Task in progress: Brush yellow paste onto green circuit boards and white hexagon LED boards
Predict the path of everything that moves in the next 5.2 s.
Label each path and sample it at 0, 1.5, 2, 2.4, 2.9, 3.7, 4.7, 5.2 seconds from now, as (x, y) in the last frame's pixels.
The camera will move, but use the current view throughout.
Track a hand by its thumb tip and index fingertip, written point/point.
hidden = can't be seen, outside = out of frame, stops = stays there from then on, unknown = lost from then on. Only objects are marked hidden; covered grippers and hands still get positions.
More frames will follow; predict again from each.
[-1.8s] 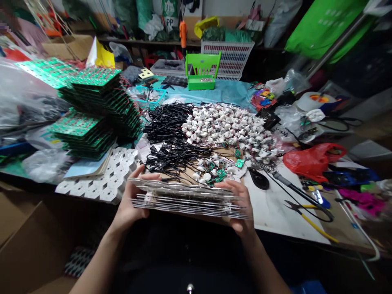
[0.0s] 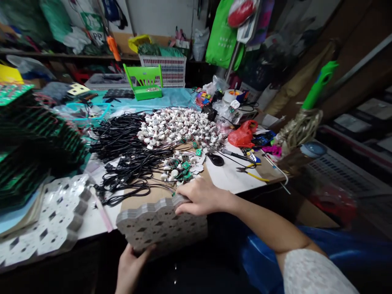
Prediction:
stack of white hexagon LED board panels: (162, 226) (171, 226) (173, 231) (174, 244) (183, 287) (172, 232) hidden hidden
bundle of white hexagon LED board strips: hidden hidden hidden hidden hidden hidden (177, 153) (238, 133)
left hand: (152, 241)/(146, 237) (158, 215)/(155, 204) (158, 220)/(158, 216) (157, 261)/(155, 249) outside (152, 235)/(152, 234) unknown
right hand: (175, 213)/(183, 200) (177, 207)/(176, 193) (186, 210)/(182, 205) (190, 237)/(190, 230) outside/(206, 276) (188, 222)/(186, 215) (210, 152)/(210, 151) (250, 134)/(249, 133)

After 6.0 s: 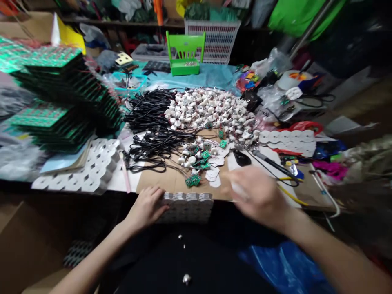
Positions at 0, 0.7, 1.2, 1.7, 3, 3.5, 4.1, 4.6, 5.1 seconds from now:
stack of white hexagon LED board panels: (186, 207) (179, 219) (177, 227) (177, 226) hidden hidden (181, 218) (175, 230) (178, 229)
bundle of white hexagon LED board strips: hidden hidden hidden hidden (282, 137) (281, 140) (288, 145) stops
left hand: (166, 203)/(165, 197) (166, 212)/(164, 206) (163, 232)/(160, 223) (165, 228)/(161, 222) unknown
right hand: (231, 184)/(224, 168) (195, 212)/(194, 205) (196, 226)/(194, 219) (191, 226)/(192, 218) (301, 145)/(303, 138) (301, 142)/(306, 131) (194, 219)/(194, 208) (182, 227)/(184, 209) (190, 234)/(191, 223)

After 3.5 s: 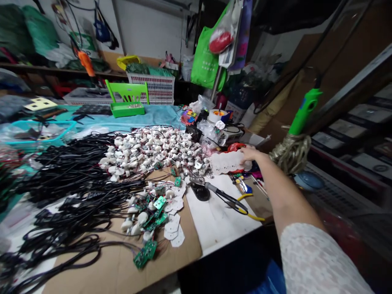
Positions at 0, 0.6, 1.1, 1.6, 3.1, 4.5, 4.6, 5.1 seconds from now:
right hand: (240, 162)/(240, 152) outside outside outside outside outside outside outside

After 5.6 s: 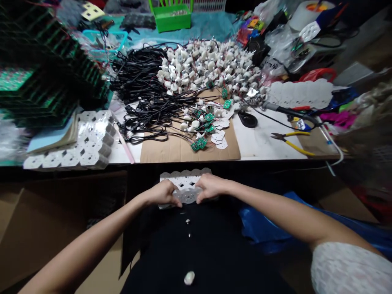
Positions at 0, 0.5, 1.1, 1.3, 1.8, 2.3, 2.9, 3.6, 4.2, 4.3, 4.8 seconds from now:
stack of white hexagon LED board panels: (186, 188) (188, 190) (187, 179) (186, 189) (192, 182) (189, 186) (189, 196) (189, 191) (188, 202) (189, 203) (188, 192)
bundle of white hexagon LED board strips: hidden hidden (189, 185) (217, 165) (298, 91) (299, 94) stops
left hand: (183, 206)/(175, 200) (182, 208)/(174, 203) (178, 193)/(178, 187) (174, 181)/(176, 172) (173, 174)/(174, 174) (177, 173)/(176, 172) (180, 186)/(181, 174) (176, 183)/(176, 181) (185, 204)/(174, 201) (183, 203)/(173, 201) (184, 190)/(177, 193)
right hand: (198, 204)/(201, 193) (199, 205)/(203, 196) (204, 183)/(205, 182) (249, 164)/(249, 164) (311, 99)/(319, 94) (323, 81)/(331, 72) (199, 186)/(198, 177) (198, 180)/(198, 177) (197, 205)/(203, 197) (198, 205)/(203, 198) (195, 191)/(200, 187)

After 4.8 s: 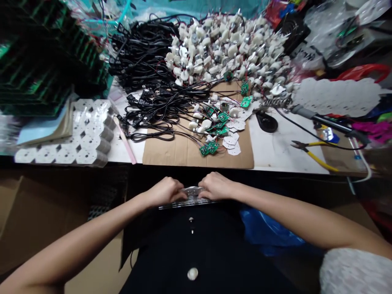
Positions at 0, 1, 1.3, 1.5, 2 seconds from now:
stack of white hexagon LED board panels: (192, 197) (192, 206) (191, 202) (190, 200) (190, 195)
left hand: (188, 196)/(179, 196) (188, 207)/(178, 203) (188, 195)/(183, 194) (181, 207)/(186, 192) (172, 205)/(181, 183)
right hand: (199, 196)/(204, 192) (202, 206)/(204, 199) (198, 197)/(202, 190) (202, 204)/(197, 187) (207, 205)/(201, 187)

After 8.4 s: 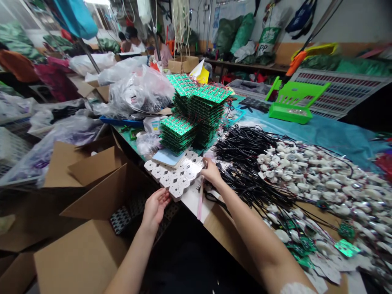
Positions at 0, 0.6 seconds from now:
left hand: (164, 190)/(164, 189) (166, 175)/(165, 181)
right hand: (202, 171)/(202, 158) (194, 156)/(192, 160)

